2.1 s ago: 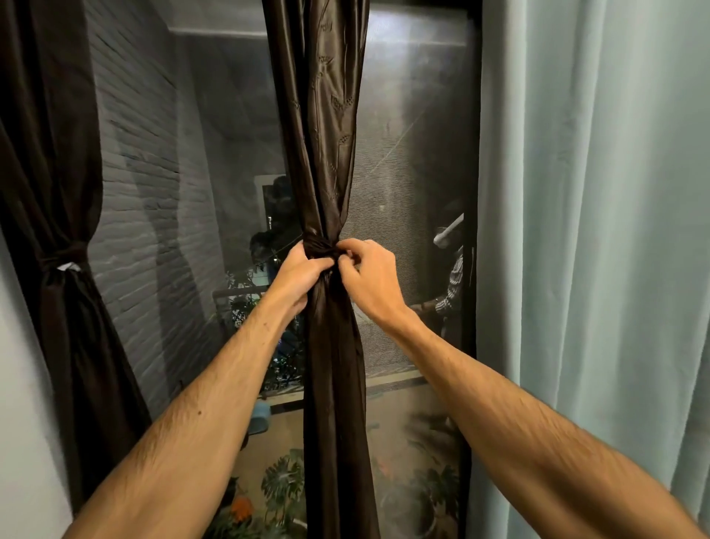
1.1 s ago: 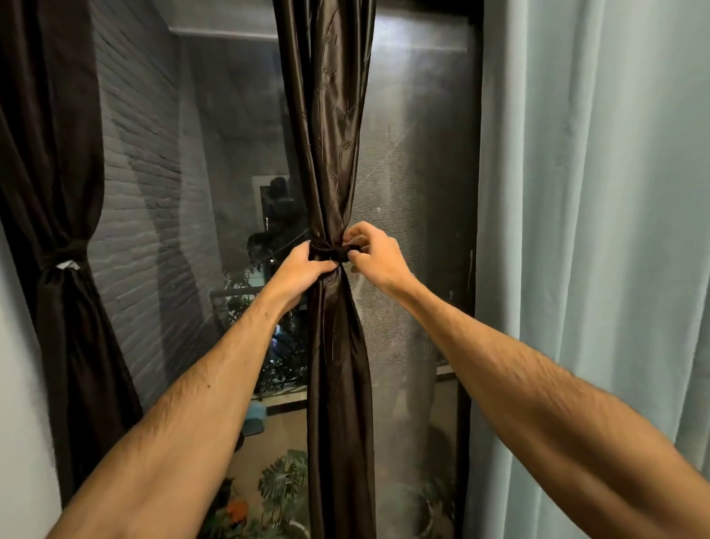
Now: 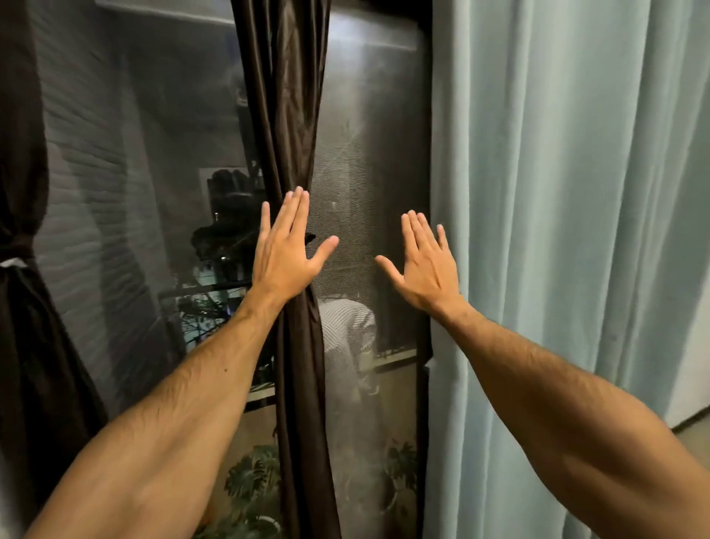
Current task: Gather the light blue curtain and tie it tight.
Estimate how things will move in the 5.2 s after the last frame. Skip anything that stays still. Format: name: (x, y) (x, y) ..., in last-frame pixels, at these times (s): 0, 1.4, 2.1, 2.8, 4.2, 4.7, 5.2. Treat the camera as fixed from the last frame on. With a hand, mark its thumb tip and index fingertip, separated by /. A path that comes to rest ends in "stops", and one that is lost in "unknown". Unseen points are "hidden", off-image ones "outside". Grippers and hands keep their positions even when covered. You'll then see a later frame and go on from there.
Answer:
light blue curtain: (544, 256) (544, 256) (544, 256) (541, 170) (498, 199) (446, 226) (485, 238)
left hand: (334, 238)/(302, 193) (601, 240)/(570, 199) (518, 205)/(516, 171) (507, 156)/(480, 127) (470, 190)/(460, 187) (408, 204)/(408, 200) (450, 193)/(450, 201)
right hand: (380, 253)/(408, 216) (654, 243)/(693, 207) (624, 230)/(637, 225) (586, 203)/(590, 206) (486, 170)/(480, 177) (413, 189)/(413, 191) (470, 190)/(477, 177)

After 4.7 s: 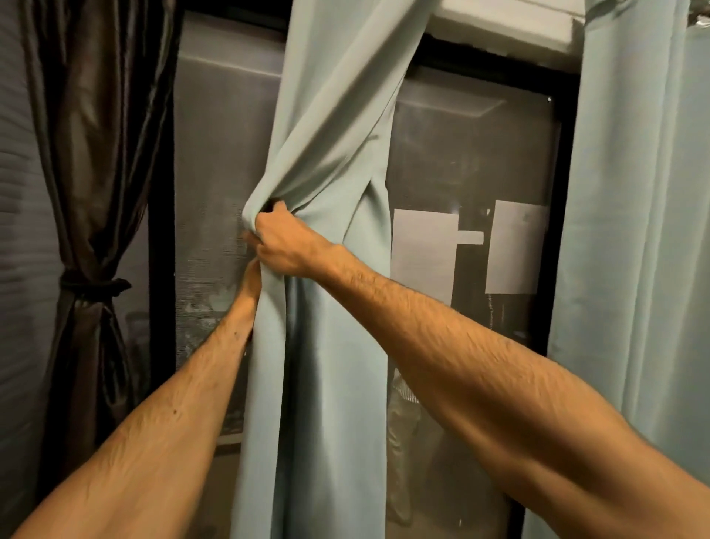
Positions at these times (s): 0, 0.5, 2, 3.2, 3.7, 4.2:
light blue curtain: (316, 289) (364, 314) (463, 299) (377, 389) (339, 405) (314, 426)
left hand: (265, 255)/(276, 249) (327, 247)/(337, 257) (460, 273)/(461, 279) (386, 326)/(375, 323) (406, 408)/(363, 381) (358, 450)/(338, 427)
right hand: (255, 236)/(266, 238) (330, 245)/(353, 231) (451, 306)/(450, 296) (405, 437)/(406, 415) (375, 469)/(371, 458) (395, 494)/(382, 476)

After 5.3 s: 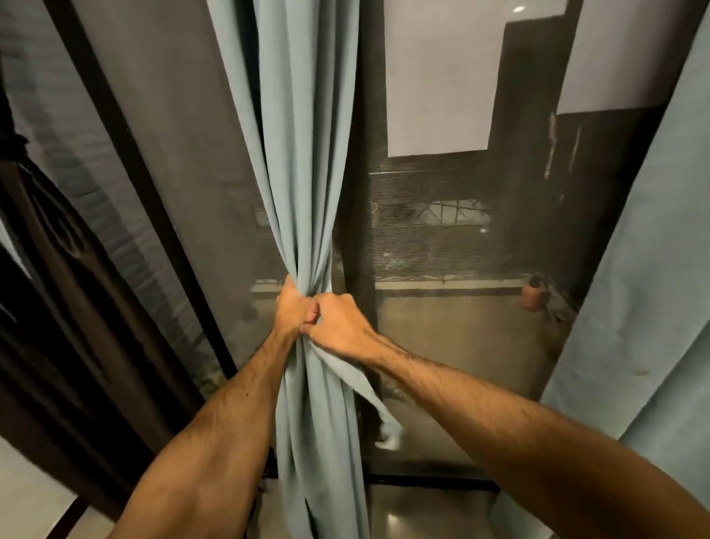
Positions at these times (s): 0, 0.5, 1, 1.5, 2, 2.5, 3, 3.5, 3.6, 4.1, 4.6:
light blue curtain: (309, 267) (308, 257) (329, 257) (313, 260) (327, 279) (330, 268) (324, 276) (329, 269) (328, 269) (328, 267) (335, 274)
right hand: (310, 327)/(312, 323) (235, 301)/(248, 307) (279, 271)/(272, 278) (316, 263)/(319, 286) (345, 325)/(343, 327) (356, 292)/(356, 293) (345, 330)/(331, 316) (337, 330)/(337, 309) (338, 331)/(338, 314) (334, 334)/(335, 341) (360, 357)/(356, 360)

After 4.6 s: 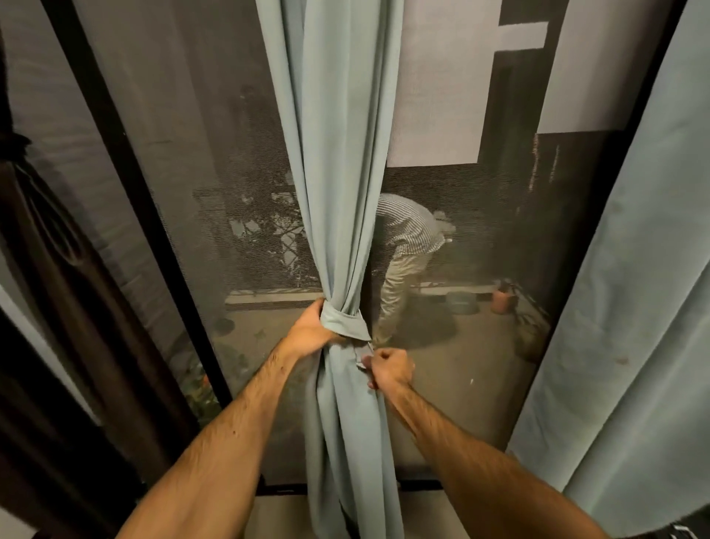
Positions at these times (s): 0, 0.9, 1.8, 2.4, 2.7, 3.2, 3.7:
light blue curtain: (342, 278) (361, 261) stops
left hand: (350, 342)/(340, 306) (357, 283)/(325, 239) outside outside outside outside outside
right hand: (369, 358)/(365, 361) (395, 285)/(425, 244) outside outside outside outside outside

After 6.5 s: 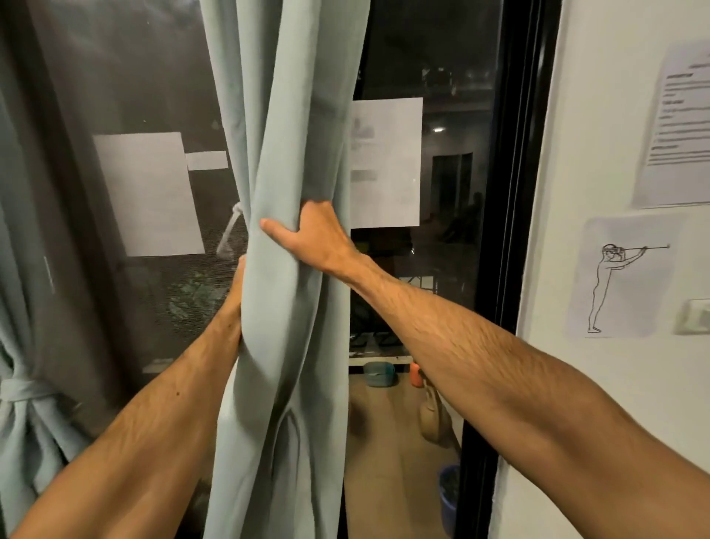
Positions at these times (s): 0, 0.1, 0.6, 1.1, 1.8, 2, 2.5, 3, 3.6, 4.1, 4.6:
light blue curtain: (294, 267) (310, 263) (422, 252) (485, 251) (373, 270) (358, 274) (326, 305) (323, 361) (325, 389) (332, 362) (344, 331)
left hand: (262, 266)/(278, 274) (299, 245)/(309, 251) (444, 216)/(435, 211) (516, 196)/(501, 193) (391, 248)/(388, 249) (379, 280)/(364, 257) (310, 294)/(314, 285) (322, 333)/(309, 315) (309, 377)/(303, 365) unknown
right hand: (266, 220)/(284, 211) (298, 211)/(316, 208) (461, 193)/(464, 182) (523, 183)/(513, 180) (382, 236)/(385, 235) (353, 256)/(344, 258) (365, 348)/(357, 323) (323, 449)/(341, 440) (327, 436)/(334, 436) (239, 381)/(244, 369) (286, 346)/(282, 337)

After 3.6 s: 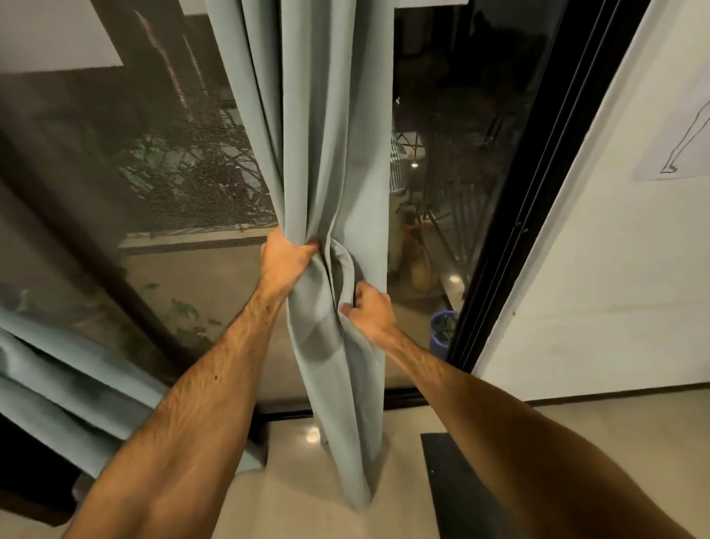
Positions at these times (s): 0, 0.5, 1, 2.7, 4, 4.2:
light blue curtain: (333, 256) (343, 221) (347, 182) (352, 228) (322, 223) (320, 224)
right hand: (345, 306)/(354, 306) (227, 253)/(230, 236) (283, 204)/(274, 191) (420, 258)/(409, 248) (325, 262)/(315, 252) (325, 269)/(311, 257)

